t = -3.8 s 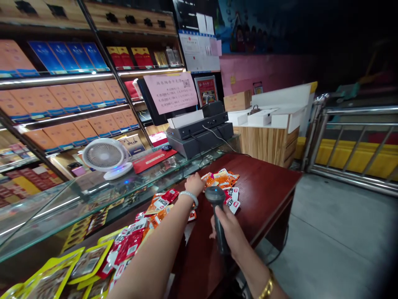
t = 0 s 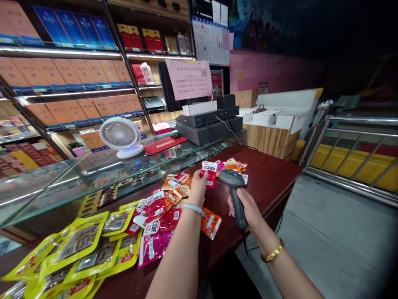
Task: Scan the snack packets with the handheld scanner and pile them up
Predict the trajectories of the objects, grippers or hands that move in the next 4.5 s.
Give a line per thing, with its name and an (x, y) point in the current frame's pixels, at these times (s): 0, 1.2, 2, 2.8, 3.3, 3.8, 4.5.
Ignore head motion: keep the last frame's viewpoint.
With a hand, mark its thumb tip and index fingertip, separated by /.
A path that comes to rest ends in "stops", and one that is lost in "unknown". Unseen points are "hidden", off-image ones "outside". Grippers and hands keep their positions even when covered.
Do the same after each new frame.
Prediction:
black handheld barcode scanner: (236, 195) (266, 199) (270, 195) (267, 203) (263, 202) (246, 198) (271, 209)
orange snack packet: hidden (238, 166) (230, 174) (205, 197) (205, 197) hidden hidden
orange snack packet: hidden hidden hidden (222, 174) (213, 176) (204, 191) hidden
left hand: (207, 171)/(206, 170) (208, 176)/(205, 169) (227, 179)/(221, 172) (214, 174)/(207, 177) (208, 176)/(205, 176) (195, 190)/(193, 188) (231, 181)/(219, 172)
right hand: (238, 189)/(228, 190) (265, 190)/(256, 194) (268, 187)/(264, 196) (264, 197)/(258, 201) (258, 195)/(254, 201) (244, 190)/(238, 197) (267, 204)/(260, 207)

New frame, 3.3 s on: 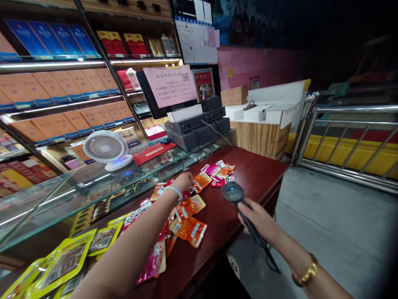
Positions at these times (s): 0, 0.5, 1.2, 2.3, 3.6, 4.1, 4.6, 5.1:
black handheld barcode scanner: (243, 208) (225, 206) (250, 215) (234, 216) (232, 203) (233, 192) (229, 197) (220, 213)
orange snack packet: (200, 182) (190, 200) hidden hidden hidden hidden hidden hidden
red and white snack packet: (223, 181) (223, 181) (223, 181) hidden (197, 192) (197, 192) (197, 192) hidden
small magenta snack packet: (211, 169) (211, 169) (211, 169) (211, 169) (209, 183) (205, 202) stops
red and white snack packet: hidden hidden (218, 164) (218, 164) (218, 164) (217, 163) (208, 167) (185, 188)
left hand: (195, 182)/(193, 182) (181, 199)/(180, 197) (218, 185)/(207, 177) unknown
right hand: (237, 202)/(235, 207) (222, 199)/(220, 205) (245, 211)/(241, 212) (229, 208)/(227, 214) (227, 197)/(225, 201) (228, 184)/(227, 190) (225, 190)/(223, 195) (215, 208)/(212, 211)

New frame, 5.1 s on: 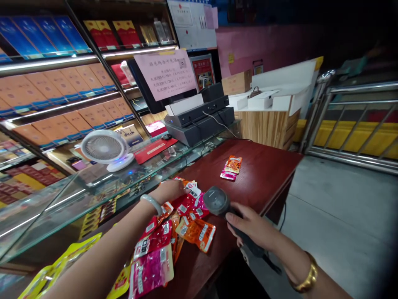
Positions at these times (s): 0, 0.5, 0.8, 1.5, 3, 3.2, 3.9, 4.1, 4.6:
black handheld barcode scanner: (231, 217) (251, 211) (255, 210) (240, 234) (209, 252) (229, 239) (258, 229) (262, 235) (275, 246)
orange snack packet: (233, 164) (233, 164) (228, 167) (191, 196) (181, 212) hidden hidden hidden hidden
magenta snack packet: (229, 174) (229, 174) (229, 174) (229, 174) (229, 174) (229, 174) (229, 174) (229, 174) (234, 188)
left hand: (191, 188)/(185, 190) (238, 167)/(224, 164) (225, 171)/(220, 168) (194, 210)/(198, 193) (176, 219)/(178, 232) (168, 206)/(165, 213) (230, 187)/(220, 176) (229, 196)/(220, 179) (226, 184)/(224, 187)
right hand: (226, 212)/(222, 213) (246, 204)/(241, 205) (249, 204)/(244, 206) (233, 232)/(233, 231) (202, 251)/(204, 251) (224, 236)/(222, 236) (253, 226)/(247, 224) (256, 230)/(249, 225) (269, 241)/(263, 240)

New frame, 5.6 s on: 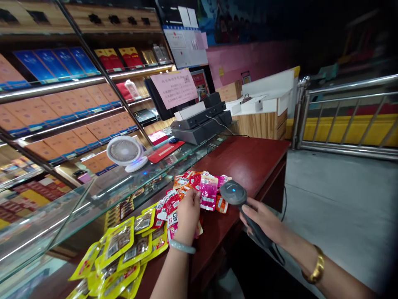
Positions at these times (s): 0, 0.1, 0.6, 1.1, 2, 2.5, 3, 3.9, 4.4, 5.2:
black handheld barcode scanner: (244, 209) (241, 207) (255, 203) (260, 207) (248, 208) (241, 195) (254, 185) (245, 184) (246, 189) (242, 192)
small magenta snack packet: (224, 181) (224, 181) (224, 181) (224, 181) (224, 181) (224, 181) (224, 181) (212, 164) (205, 152) (205, 152)
magenta snack packet: (208, 191) (211, 195) (195, 188) (198, 187) (178, 204) stops
orange snack packet: hidden hidden hidden hidden (192, 187) (210, 175) (233, 159) stops
red and white snack packet: hidden hidden hidden hidden hidden hidden hidden (220, 180) (220, 180) (213, 168)
left hand: (198, 194)/(198, 199) (201, 195)/(201, 200) (188, 193)/(187, 195) (212, 205)/(210, 191) (187, 181)/(188, 186) (203, 167)/(202, 175) (221, 159)/(218, 155) (216, 177)/(213, 173) (222, 177)/(218, 168) (215, 169)/(215, 168)
right hand: (239, 205)/(239, 211) (238, 204)/(237, 210) (250, 200)/(248, 204) (254, 203)/(251, 207) (243, 207)/(241, 208) (237, 191)/(235, 196) (251, 182)/(252, 189) (242, 179)/(239, 185) (242, 185)/(242, 192) (238, 187)/(238, 194)

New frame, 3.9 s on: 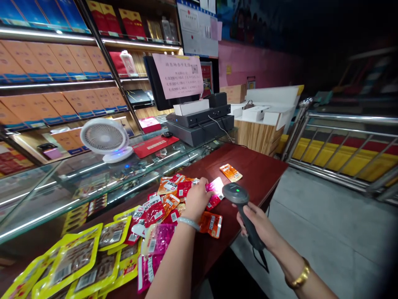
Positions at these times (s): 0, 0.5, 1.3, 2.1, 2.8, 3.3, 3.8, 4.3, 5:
black handheld barcode scanner: (244, 211) (243, 216) (240, 221) (241, 220) (242, 217) (240, 206) (247, 208) (252, 208) (240, 219)
red and white snack packet: (215, 199) (215, 199) (210, 185) (222, 189) stops
orange snack packet: hidden hidden hidden (206, 197) (203, 185) (214, 194) (220, 195) (233, 175) (231, 180)
left hand: (210, 191)/(207, 186) (216, 192)/(213, 180) (211, 182)/(210, 180) (204, 194)/(202, 193) (200, 174)/(212, 182) (214, 187)/(216, 188) (225, 209)/(217, 186) (235, 183)/(232, 176) (202, 209)/(197, 196)
right hand: (243, 206)/(236, 209) (240, 211)/(238, 218) (237, 215)/(234, 220) (238, 215)/(235, 216) (240, 212)/(236, 213) (239, 199)/(234, 204) (247, 202)/(239, 205) (251, 202)/(247, 209) (238, 212)/(233, 216)

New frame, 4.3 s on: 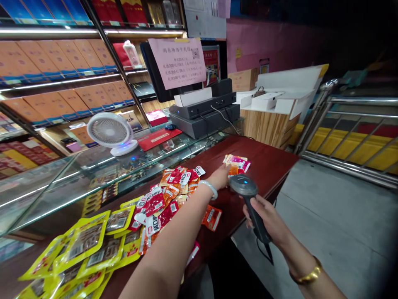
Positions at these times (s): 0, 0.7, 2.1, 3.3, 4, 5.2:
black handheld barcode scanner: (250, 204) (237, 215) (236, 225) (232, 199) (234, 203) (234, 190)
orange snack packet with white label: (211, 218) (211, 218) (210, 189) (219, 167) hidden hidden
orange snack packet: hidden (206, 191) (222, 174) hidden hidden hidden
red and white snack packet: (197, 173) (197, 173) (197, 173) (201, 161) (231, 161) (231, 161)
orange snack packet: hidden hidden hidden hidden (192, 181) (206, 168)
left hand: (235, 177)/(232, 170) (200, 202)/(196, 189) (203, 185)/(204, 191) (205, 157)/(203, 157) (192, 181)/(193, 174) (206, 157)/(208, 160)
right hand: (249, 199)/(246, 204) (235, 208)/(230, 211) (232, 223)/(229, 221) (229, 192)/(227, 196) (230, 196)/(226, 198) (233, 182)/(230, 188)

